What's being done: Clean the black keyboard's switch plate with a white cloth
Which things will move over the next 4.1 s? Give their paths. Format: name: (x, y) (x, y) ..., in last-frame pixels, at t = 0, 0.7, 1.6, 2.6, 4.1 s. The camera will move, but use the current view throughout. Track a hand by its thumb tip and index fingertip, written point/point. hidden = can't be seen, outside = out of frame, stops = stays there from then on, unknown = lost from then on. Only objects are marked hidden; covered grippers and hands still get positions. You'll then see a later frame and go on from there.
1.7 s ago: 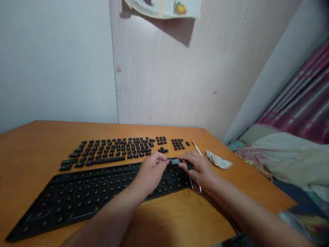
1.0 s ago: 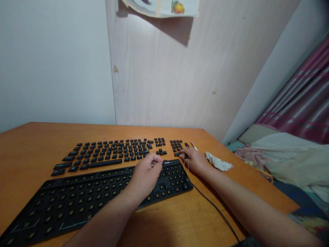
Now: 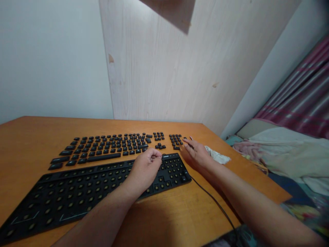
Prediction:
small black keycap: hidden (184, 179) (185, 178) (174, 164) (172, 163)
wire keycap puller with black handle: (191, 145) (199, 169) (196, 170) (191, 161) (185, 170)
left hand: (161, 158)/(162, 159) (163, 163)/(165, 164) (177, 181)/(175, 174) (174, 168)/(175, 165) (169, 166)/(170, 159)
right hand: (185, 146)/(181, 142) (189, 173)/(189, 178) (185, 170)/(189, 174) (179, 160)/(179, 162) (175, 168)/(174, 165)

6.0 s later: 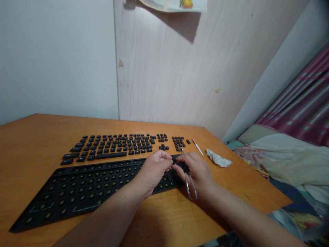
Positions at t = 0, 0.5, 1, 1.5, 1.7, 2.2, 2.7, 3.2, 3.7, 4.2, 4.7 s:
small black keycap: (174, 163) (180, 154) (186, 149) stops
wire keycap puller with black handle: (186, 169) (192, 161) (191, 150) (190, 149) (190, 150) (193, 149) (208, 161) (206, 169) (198, 170) stops
left hand: (174, 162)/(171, 160) (173, 159)/(171, 157) (165, 155)/(166, 156) (167, 156)/(167, 159) (167, 157)/(167, 160) (168, 159)/(168, 162) (170, 166)/(171, 168) (171, 167)/(171, 168) (171, 167)/(172, 168) (172, 169)/(172, 170) (177, 178)/(174, 175)
right hand: (176, 167)/(177, 163) (183, 158)/(182, 154) (188, 151)/(186, 150) (187, 151)/(184, 149) (188, 151)/(185, 149) (189, 149)/(187, 146) (198, 164)/(195, 166) (194, 169)/(195, 173) (188, 171)/(190, 176) (189, 171)/(190, 178) (190, 171)/(192, 178)

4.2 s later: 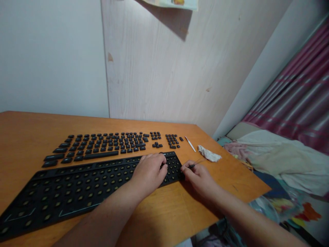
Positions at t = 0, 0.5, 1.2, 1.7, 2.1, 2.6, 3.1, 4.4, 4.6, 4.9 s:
long black keycap: (182, 174) (182, 174) (183, 173) (183, 174) (180, 172) (168, 162) (168, 160) (190, 147) (187, 148) (184, 146)
wire keycap puller with black handle: (192, 167) (191, 167) (199, 161) (194, 173) (192, 173) (181, 175) (182, 171) (199, 153) (195, 152) (190, 148)
left hand: (165, 166)/(166, 167) (170, 174)/(168, 172) (171, 176)/(168, 173) (170, 175)/(168, 172) (174, 171)/(176, 169) (168, 157)/(166, 158) (165, 156)/(165, 157) (163, 155)/(164, 155) (163, 156)/(163, 156) (160, 153)/(160, 153)
right hand: (183, 168)/(183, 174) (183, 167)/(185, 174) (191, 159)/(189, 157) (186, 172)/(188, 175) (183, 167)/(184, 172) (171, 169)/(169, 167) (173, 167)/(172, 166) (192, 152)/(194, 152) (189, 151)/(191, 153) (186, 149)/(188, 150)

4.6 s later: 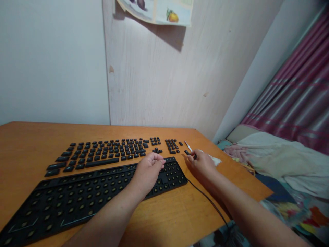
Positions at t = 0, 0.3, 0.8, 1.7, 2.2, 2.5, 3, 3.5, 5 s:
wire keycap puller with black handle: (195, 156) (191, 153) (189, 151) (193, 151) (190, 152) (173, 167) (150, 185) (133, 195) (207, 145)
left hand: (163, 161)/(164, 161) (160, 159)/(160, 159) (159, 157)/(159, 156) (159, 157)/(159, 157) (162, 161)/(165, 159) (166, 163)/(169, 162) (140, 210)/(142, 213) (120, 228)/(125, 224) (130, 158)/(128, 152)
right hand: (189, 156)/(191, 157) (186, 153)/(188, 155) (185, 152)/(187, 154) (187, 149)/(189, 150) (184, 150)/(184, 151) (176, 166)/(173, 153) (153, 188)/(153, 164) (136, 199)/(131, 169) (203, 150)/(204, 153)

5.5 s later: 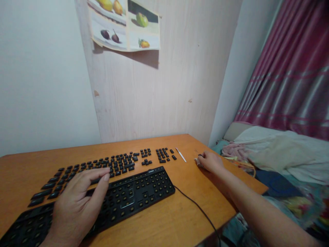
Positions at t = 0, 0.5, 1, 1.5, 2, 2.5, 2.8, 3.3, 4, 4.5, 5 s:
wire keycap puller with black handle: (201, 156) (190, 155) (190, 158) hidden hidden hidden hidden hidden hidden hidden hidden
crumpled white cloth: (198, 162) (209, 167) (209, 167) (209, 167) (209, 167) (209, 167) hidden hidden hidden hidden hidden
left hand: (107, 181)/(108, 174) (96, 176)/(94, 171) (89, 173)/(88, 169) (88, 173)/(88, 170) (86, 174)/(87, 171) outside unknown
right hand: (199, 156)/(202, 160) (189, 157)/(191, 159) (188, 159)/(191, 162) (186, 157)/(188, 156) (183, 156)/(186, 160) (144, 217)/(152, 216) outside unknown

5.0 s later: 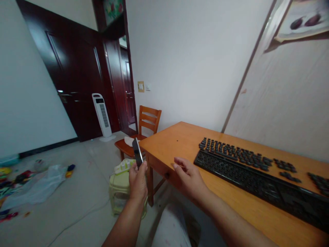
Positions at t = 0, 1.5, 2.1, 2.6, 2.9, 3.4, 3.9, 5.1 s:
right hand: (175, 165)/(174, 159) (216, 141)/(210, 140) (218, 140)/(213, 141) (210, 144)/(210, 143) (220, 140)/(213, 147) (220, 139)/(210, 142) (219, 140)/(210, 142) (209, 154)/(207, 141)

